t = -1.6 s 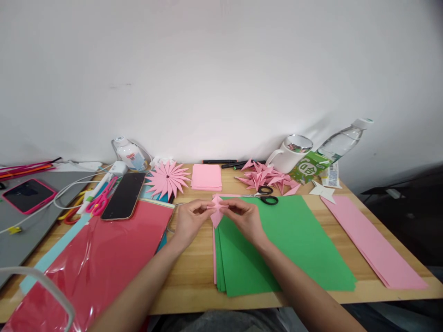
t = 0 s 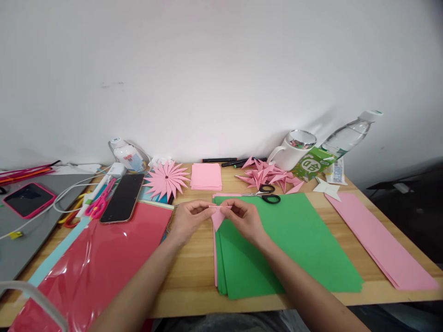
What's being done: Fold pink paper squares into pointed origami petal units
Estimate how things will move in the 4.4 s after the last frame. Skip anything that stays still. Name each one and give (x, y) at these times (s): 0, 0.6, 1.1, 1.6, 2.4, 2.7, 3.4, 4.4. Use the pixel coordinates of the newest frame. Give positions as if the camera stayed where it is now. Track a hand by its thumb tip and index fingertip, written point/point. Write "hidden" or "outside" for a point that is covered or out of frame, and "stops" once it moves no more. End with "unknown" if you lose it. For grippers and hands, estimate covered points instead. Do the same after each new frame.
folded pink origami paper: (217, 217) (218, 220) (219, 224) (216, 219) (214, 224) (220, 218) (222, 208) (214, 206)
left hand: (218, 210)/(216, 208) (217, 211)/(216, 209) (219, 213)/(215, 216) (220, 210)/(218, 211) (219, 214)/(216, 221) (220, 210)/(221, 211) (215, 206)/(216, 199) (220, 212)/(217, 218)
right hand: (221, 209)/(220, 212) (219, 211)/(218, 212) (218, 213)/(220, 217) (220, 214)/(223, 210) (217, 219)/(223, 219) (219, 213)/(225, 211) (224, 209)/(224, 211) (219, 210)/(219, 214)

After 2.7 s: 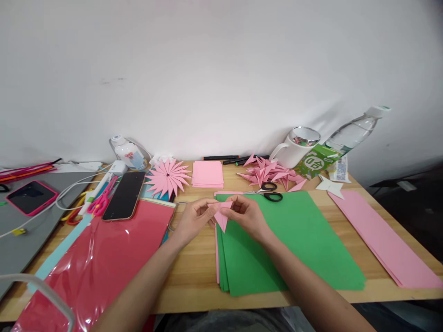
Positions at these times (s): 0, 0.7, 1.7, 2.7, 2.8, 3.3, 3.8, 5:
folded pink origami paper: (221, 216) (224, 206) (216, 204) (214, 203) (215, 204) (215, 205) (217, 204) (214, 201)
left hand: (222, 207)/(223, 209) (217, 204)/(217, 196) (222, 209)/(218, 216) (220, 208)/(218, 213) (219, 208)/(217, 213) (220, 209)/(216, 219) (221, 208)/(213, 219) (218, 206)/(212, 216)
right hand: (220, 211)/(226, 209) (226, 207)/(225, 209) (220, 208)/(221, 212) (221, 214)/(220, 209) (221, 217)/(219, 209) (217, 217)/(222, 214) (214, 219)/(216, 211) (215, 217)/(219, 212)

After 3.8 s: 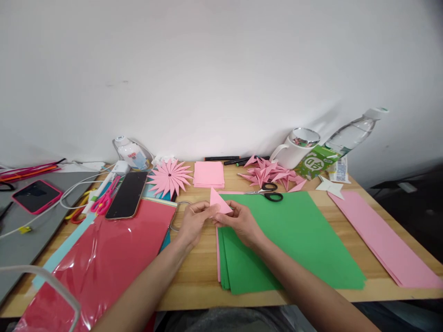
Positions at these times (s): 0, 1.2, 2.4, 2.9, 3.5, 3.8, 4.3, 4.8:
folded pink origami paper: (219, 203) (216, 201) (208, 205) (209, 207) (210, 205) (210, 206) (210, 210) (217, 213)
left hand: (222, 206)/(215, 218) (220, 205)/(214, 215) (216, 205)/(214, 206) (215, 207)/(214, 205) (216, 205)/(214, 207) (213, 208)/(213, 206) (213, 208)/(211, 207) (222, 211)/(220, 204)
right hand: (216, 218)/(217, 210) (216, 216)/(220, 211) (220, 212)/(220, 211) (223, 211)/(220, 212) (223, 211)/(225, 207) (222, 212)/(224, 208) (221, 214)/(220, 210) (219, 208)/(223, 220)

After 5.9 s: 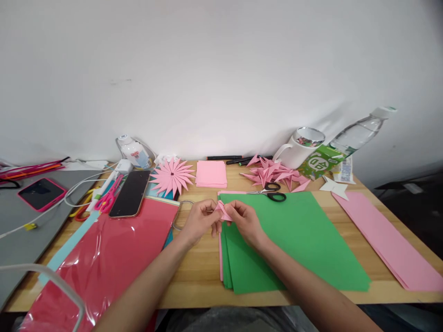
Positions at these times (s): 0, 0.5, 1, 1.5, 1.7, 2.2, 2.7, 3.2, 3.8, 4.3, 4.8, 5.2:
folded pink origami paper: (223, 212) (220, 206) (226, 205) (224, 206) (225, 206) (226, 208) (226, 209) (229, 202) (225, 208) (223, 213) (223, 215) (220, 208)
left hand: (227, 212)/(219, 218) (224, 206)/(217, 213) (230, 209)/(222, 215) (225, 203)/(224, 216) (225, 204)/(224, 216) (228, 207)/(221, 217) (228, 207)/(223, 216) (227, 208)/(221, 217) (227, 207)/(223, 211) (227, 209)/(224, 212) (227, 211)/(224, 213) (225, 203)/(221, 208)
right hand: (225, 205)/(227, 216) (225, 205)/(231, 219) (224, 206)/(223, 209) (225, 207)/(224, 208) (225, 208)/(225, 208) (225, 207)/(227, 210) (225, 208)/(227, 211) (228, 205)/(229, 206) (225, 209)/(229, 210) (224, 211)/(228, 212) (224, 211)/(227, 213) (225, 208)/(222, 203)

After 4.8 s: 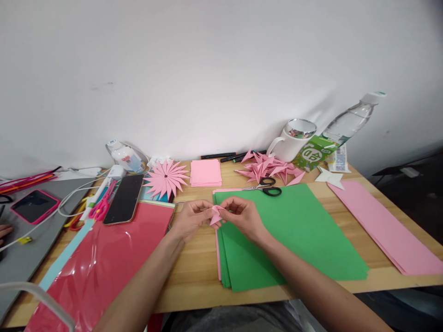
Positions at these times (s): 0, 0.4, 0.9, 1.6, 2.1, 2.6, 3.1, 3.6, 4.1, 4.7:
folded pink origami paper: (216, 215) (213, 208) (225, 201) (226, 201) (225, 201) (223, 203) (224, 203) (224, 202) (228, 200) (222, 203)
left hand: (219, 211)/(218, 213) (217, 203)/(215, 208) (221, 207)/(213, 200) (220, 207)/(215, 204) (220, 208)/(219, 212) (222, 211)/(221, 214) (223, 209)/(222, 208) (222, 206)/(224, 209) (222, 205)/(223, 212) (222, 209)/(222, 216)
right hand: (217, 211)/(221, 212) (218, 208)/(215, 202) (222, 204)/(221, 201) (219, 206)/(221, 202) (220, 203)/(223, 201) (219, 205)/(223, 201) (219, 208)/(220, 204) (221, 207)/(222, 203) (223, 203)/(224, 205) (220, 201)/(224, 208)

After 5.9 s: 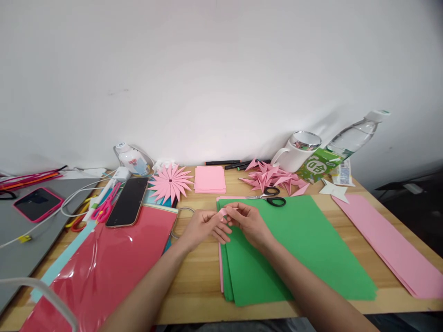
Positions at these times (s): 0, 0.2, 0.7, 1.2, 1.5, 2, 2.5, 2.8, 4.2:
folded pink origami paper: (226, 211) (227, 208) (225, 205) (221, 205) (221, 201) (223, 207) (226, 209) (227, 209) hidden
left hand: (227, 214)/(228, 224) (225, 212)/(226, 219) (221, 209)/(220, 216) (216, 203)/(214, 213) (214, 202)/(215, 204) (221, 210)/(217, 209) (221, 211)/(218, 210) (220, 210)/(219, 209) (218, 218)/(220, 216)
right hand: (227, 209)/(226, 212) (231, 207)/(231, 212) (233, 203)/(234, 209) (228, 206)/(229, 209) (237, 198)/(237, 203) (233, 201)/(234, 203) (228, 206)/(228, 209) (227, 207)/(228, 210) (217, 192)/(212, 181)

